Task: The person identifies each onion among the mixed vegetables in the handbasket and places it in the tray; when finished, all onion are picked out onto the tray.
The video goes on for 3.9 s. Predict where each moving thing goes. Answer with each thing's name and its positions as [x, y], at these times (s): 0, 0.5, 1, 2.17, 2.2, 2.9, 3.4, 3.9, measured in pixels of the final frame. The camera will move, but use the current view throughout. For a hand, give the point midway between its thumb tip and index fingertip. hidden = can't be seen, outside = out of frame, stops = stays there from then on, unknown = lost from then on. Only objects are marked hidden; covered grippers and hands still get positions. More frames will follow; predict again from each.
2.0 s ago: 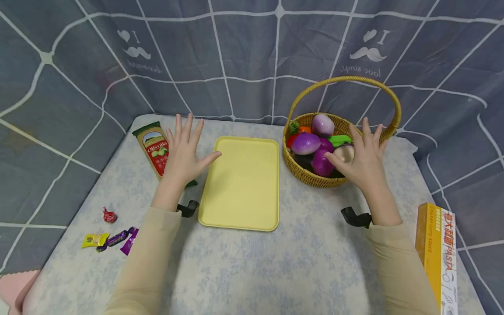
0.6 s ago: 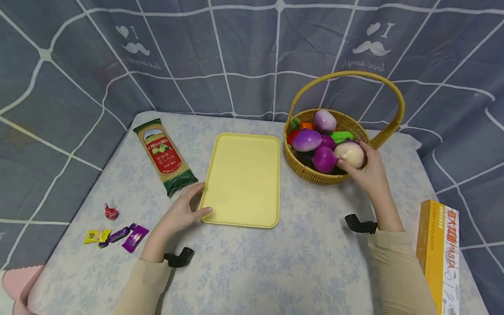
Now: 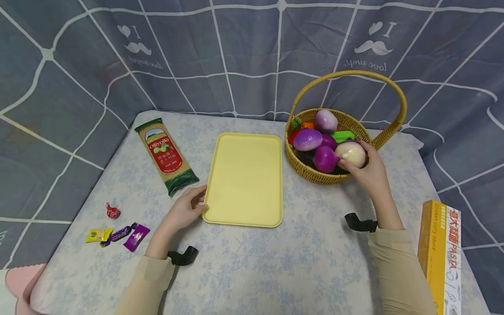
white onion: [350, 155] [355, 153] [342, 141] [237, 146] stops
right hand: [350, 149] [355, 148] [342, 137] [237, 139] [236, 140] [237, 141] [250, 136] [314, 137]

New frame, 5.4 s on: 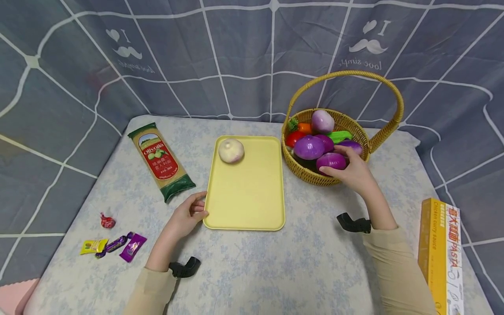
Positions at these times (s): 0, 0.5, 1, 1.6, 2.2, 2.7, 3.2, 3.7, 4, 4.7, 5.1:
small magenta onion: [332, 163] [335, 162] [337, 154] [285, 143] [256, 148] [258, 149] [258, 151] [258, 151] stops
right hand: [326, 157] [331, 158] [335, 148] [283, 141] [251, 144] [253, 145] [255, 147] [255, 147] [256, 146] [297, 137] [321, 137]

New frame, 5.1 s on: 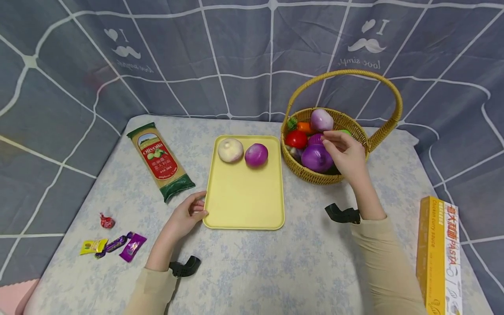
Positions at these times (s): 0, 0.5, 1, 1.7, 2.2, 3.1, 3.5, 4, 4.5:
flat violet onion: [316, 158] [316, 158] [316, 158] [315, 152] [279, 152] [232, 176] stops
right hand: [321, 137] [322, 145] [315, 152] [316, 146] [280, 147] [229, 170] [228, 170] [229, 171] [252, 160]

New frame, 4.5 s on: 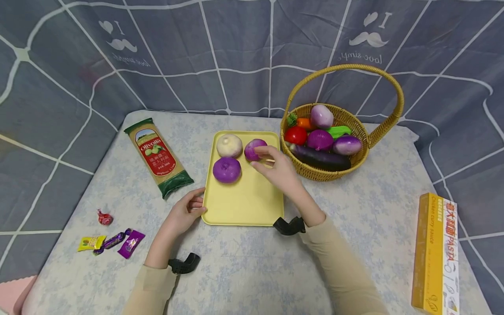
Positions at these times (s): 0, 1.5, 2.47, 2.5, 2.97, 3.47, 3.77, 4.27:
dark purple onion: [347, 146] [347, 146] [341, 143] [341, 143] [344, 141] [345, 139] [328, 140] [291, 152]
right hand: [251, 156] [341, 133] [342, 141] [342, 141] [344, 140] [344, 136] [331, 138] [291, 152]

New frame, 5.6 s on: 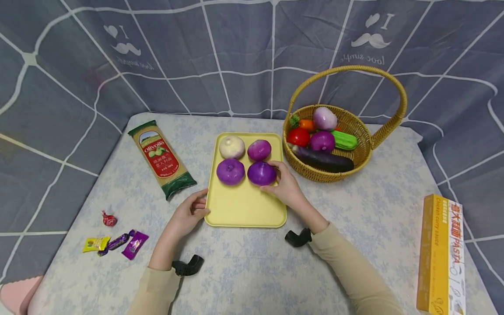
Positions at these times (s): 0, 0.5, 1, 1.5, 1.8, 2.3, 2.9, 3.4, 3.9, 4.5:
round magenta onion: [322, 142] [322, 142] [322, 142] [322, 142] [322, 142] [322, 140] [322, 140] [322, 140] [325, 137] [300, 149]
right hand: [262, 176] [264, 173] [285, 153] [323, 134] [325, 136] [323, 134] [324, 139] [324, 138] [327, 134] [304, 147]

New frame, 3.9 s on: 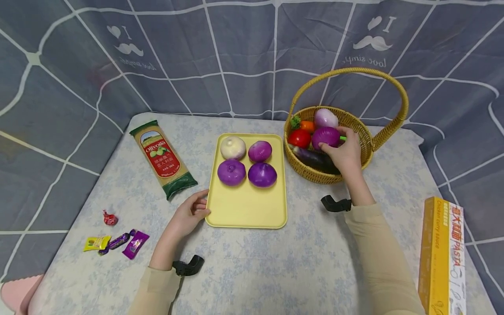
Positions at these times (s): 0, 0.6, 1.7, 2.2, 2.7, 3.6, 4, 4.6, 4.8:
round magenta onion: [326, 138] [301, 151] [237, 199] stops
right hand: [328, 135] [305, 148] [235, 195] [232, 193] [231, 195] [250, 183] [289, 150] [329, 118] [333, 111]

